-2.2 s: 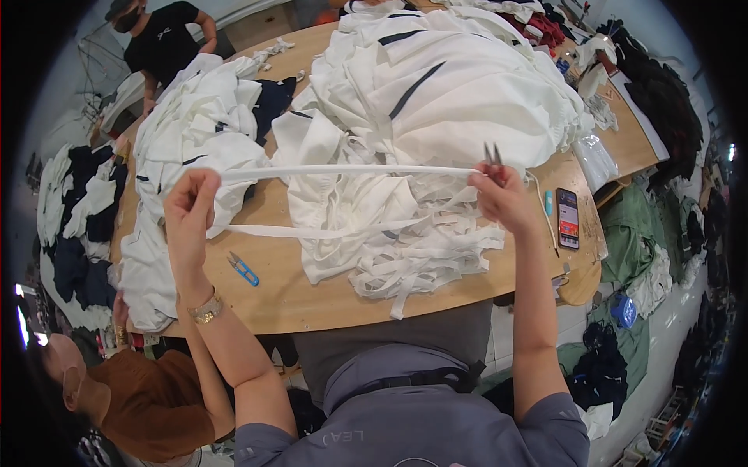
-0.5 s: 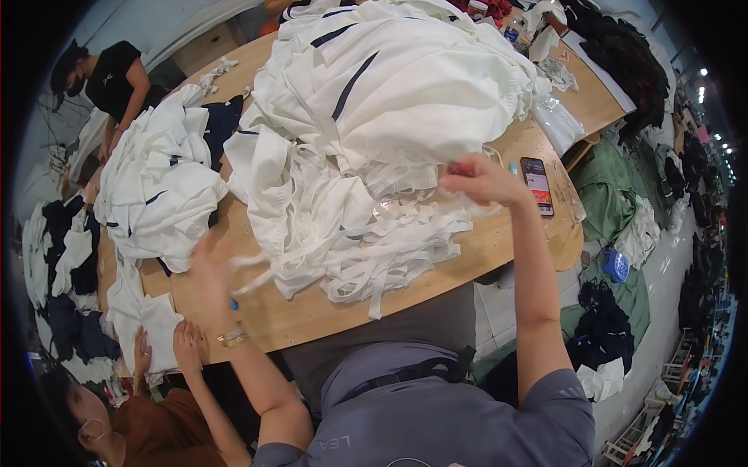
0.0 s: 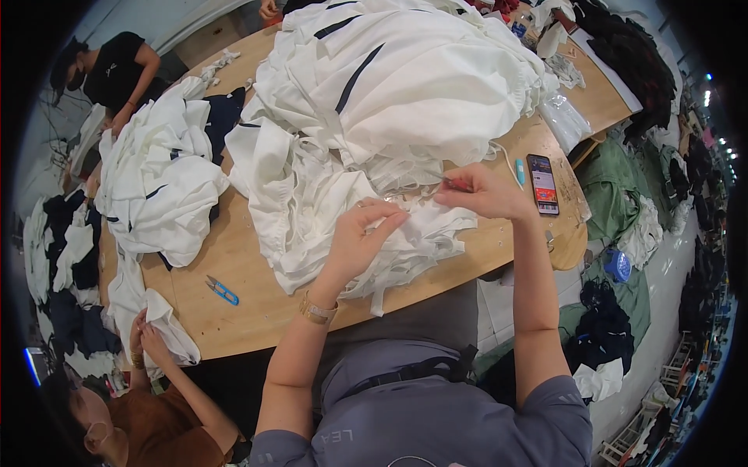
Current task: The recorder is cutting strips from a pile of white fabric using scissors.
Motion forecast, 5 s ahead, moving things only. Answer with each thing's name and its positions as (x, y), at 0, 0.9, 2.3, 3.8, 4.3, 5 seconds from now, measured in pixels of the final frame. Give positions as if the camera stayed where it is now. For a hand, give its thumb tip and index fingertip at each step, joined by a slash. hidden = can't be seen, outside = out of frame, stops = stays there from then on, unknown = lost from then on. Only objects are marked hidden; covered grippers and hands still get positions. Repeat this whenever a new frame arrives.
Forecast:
red thread snips: (453, 183) (465, 201) (380, 272) (427, 231) (500, 203) (372, 278)
long white fabric strip: (418, 208) (403, 226) (364, 270) (373, 260) (358, 255) (357, 264)
left hand: (399, 223)/(402, 215) (371, 246)/(367, 253) (363, 272)/(363, 274) (366, 278)/(363, 267) (349, 263)/(348, 267) (355, 267)/(354, 271)
right hand: (438, 199)/(447, 205) (447, 206)/(468, 211) (383, 261)/(379, 290) (412, 230)/(412, 239) (491, 199)/(486, 209) (375, 263)/(368, 292)

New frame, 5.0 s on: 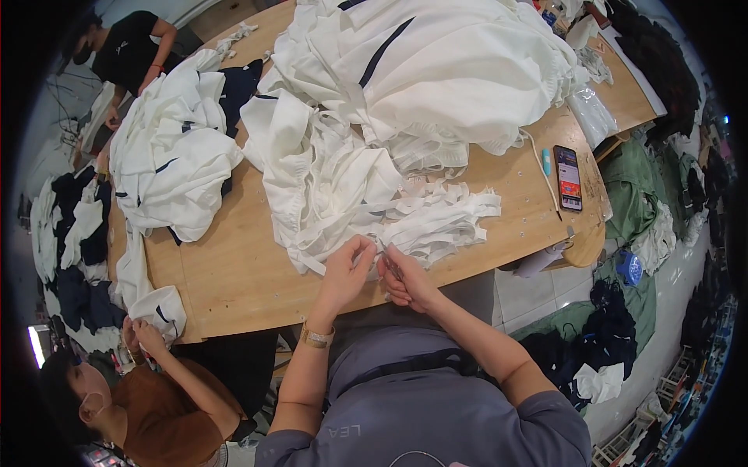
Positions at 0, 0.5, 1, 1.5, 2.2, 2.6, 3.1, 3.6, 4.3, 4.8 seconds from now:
red thread snips: (389, 260) (397, 249) (415, 244) (387, 266) (457, 212) (519, 189) (398, 265) (390, 259) stops
long white fabric strip: (374, 245) (375, 241) (376, 245) (370, 252) (391, 235) (406, 227) (377, 239) (377, 246) stops
right hand: (393, 246)/(384, 275) (400, 239)/(395, 262) (419, 228)/(402, 256) (389, 248)/(382, 280) (440, 204)/(437, 213) (507, 185)/(505, 195) (403, 255)/(396, 281) (394, 245)/(392, 272) stops

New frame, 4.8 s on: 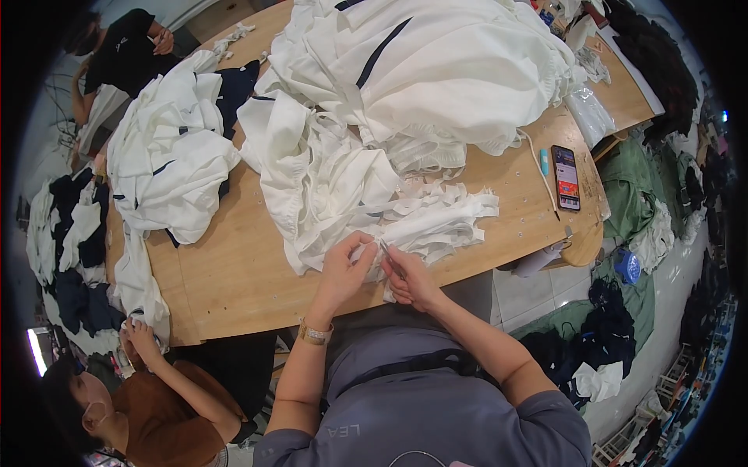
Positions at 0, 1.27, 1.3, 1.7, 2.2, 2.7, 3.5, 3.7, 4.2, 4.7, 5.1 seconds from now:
red thread snips: (392, 260) (522, 183) (517, 186) (511, 195) (512, 198) (547, 191) (472, 229) (405, 259) (389, 258) (389, 247) (420, 226)
long white fabric strip: (372, 246) (404, 224) (404, 225) (353, 236) (368, 220) (434, 208) (376, 231) (375, 237) (371, 240) (370, 244) (386, 245)
left hand: (374, 247)/(373, 248) (373, 243)/(374, 252) (377, 241)/(377, 251) (345, 226)/(355, 237) (370, 223)/(365, 218) (408, 229)/(405, 221) (370, 236)/(371, 242) (373, 239)/(374, 246) (372, 244)/(370, 245) (373, 248)/(370, 247) (382, 253)/(378, 249)
right hand: (394, 245)/(392, 275) (510, 180)/(510, 192) (505, 181)/(505, 193) (499, 192)/(500, 206) (501, 195)/(502, 209) (534, 185)/(533, 193) (466, 218)/(461, 235) (408, 243)/(404, 270) (391, 242)/(386, 271) (392, 237)/(391, 263) (405, 229)/(407, 239)

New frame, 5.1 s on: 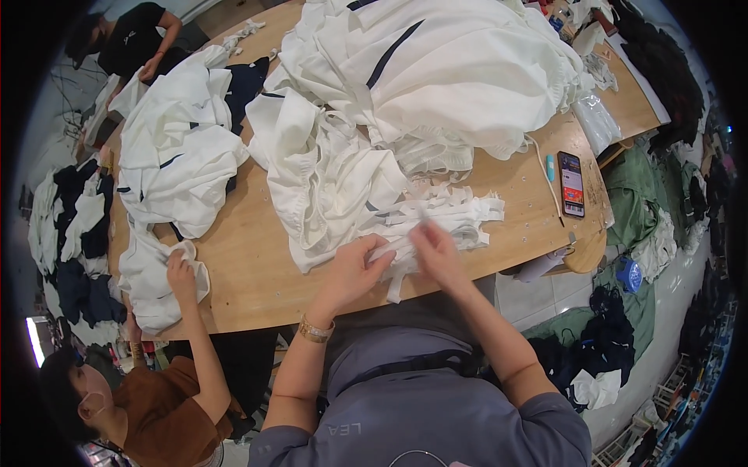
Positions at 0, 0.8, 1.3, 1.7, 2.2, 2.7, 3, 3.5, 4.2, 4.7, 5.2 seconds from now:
red thread snips: (427, 228) (547, 190) (406, 262) (389, 259) (398, 244) (562, 190) (474, 204) (493, 162) (498, 189) (524, 207) (394, 263)
long white fabric strip: (392, 245) (405, 223) (379, 239) (377, 242) (380, 246) (360, 236) (370, 240) (237, 261) (432, 210) (387, 233) (381, 240)
left hand: (388, 253)/(383, 249) (355, 241)/(355, 244) (375, 244)/(371, 247) (375, 251)/(372, 252) (383, 254)/(380, 249) (341, 244)/(348, 247) (348, 248)/(360, 255) (56, 353)/(50, 327) (414, 236)/(405, 179) (382, 239)/(380, 244) (377, 244)/(374, 248)
right hand: (411, 230)/(413, 240) (538, 181)/(534, 189) (410, 249)/(401, 276) (394, 246)/(387, 275) (398, 242)/(393, 261) (548, 185)/(543, 193) (449, 208)/(443, 188) (461, 169)/(458, 174) (465, 188)/(469, 203) (518, 198)/(507, 207) (401, 260)/(393, 285)

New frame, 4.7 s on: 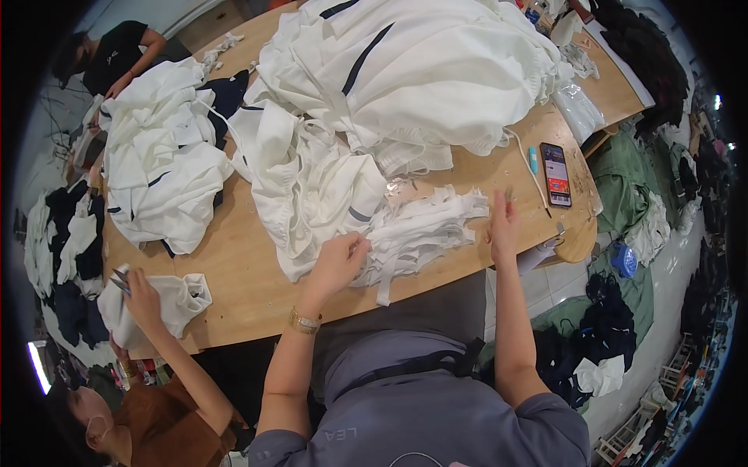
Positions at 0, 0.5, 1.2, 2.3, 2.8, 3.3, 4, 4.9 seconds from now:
red thread snips: (508, 202) (380, 267) (390, 245) (516, 194) (374, 271) (365, 260) (542, 155) (402, 269)
long white fabric strip: (372, 237) (366, 245) (374, 252) (348, 239) (345, 247) (355, 252) (401, 192) (345, 245)
left hand: (367, 243)/(366, 249) (362, 249)/(360, 253) (373, 259)/(372, 254) (333, 245)/(332, 251) (344, 247)/(344, 251) (351, 255)/(350, 261) (314, 219)/(320, 223) (344, 246)/(341, 251)
right hand: (502, 193)/(492, 203) (388, 263)/(381, 288) (389, 246)/(384, 265) (506, 193)/(504, 200) (376, 261)/(370, 288) (370, 252)/(367, 277) (519, 148)/(516, 157) (404, 247)/(398, 269)

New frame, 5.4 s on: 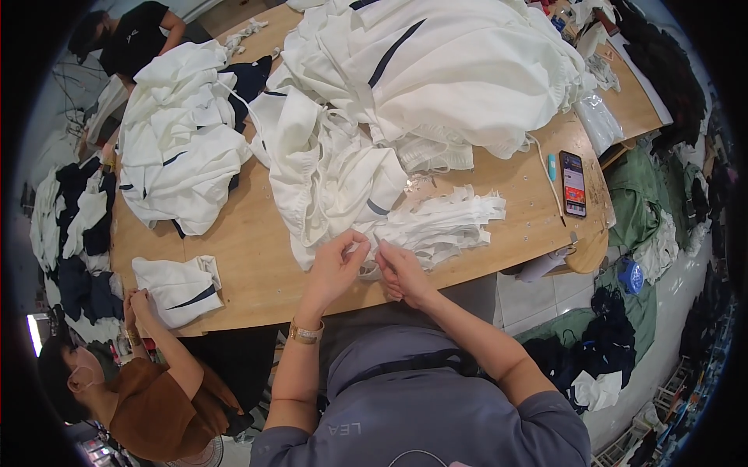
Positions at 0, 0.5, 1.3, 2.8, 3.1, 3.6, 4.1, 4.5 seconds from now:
red thread snips: (381, 248) (398, 223) (390, 244) (539, 200) (504, 204) (446, 163) (520, 152) (380, 217)
long white fabric strip: hidden hidden hidden hidden (341, 161) (286, 209) (265, 316) (332, 247)
left hand: (367, 245)/(364, 250) (380, 244)/(375, 241) (371, 248)/(367, 246) (342, 159)/(334, 157) (384, 168)/(381, 168) (185, 257)/(187, 260) (196, 254)/(199, 253) (308, 249)/(307, 249)
right hand: (385, 242)/(381, 267) (401, 221)/(386, 244) (394, 235)/(385, 259) (523, 193)/(519, 193) (473, 205)/(477, 185) (421, 169)/(417, 162) (496, 146)/(493, 147) (355, 249)/(347, 235)

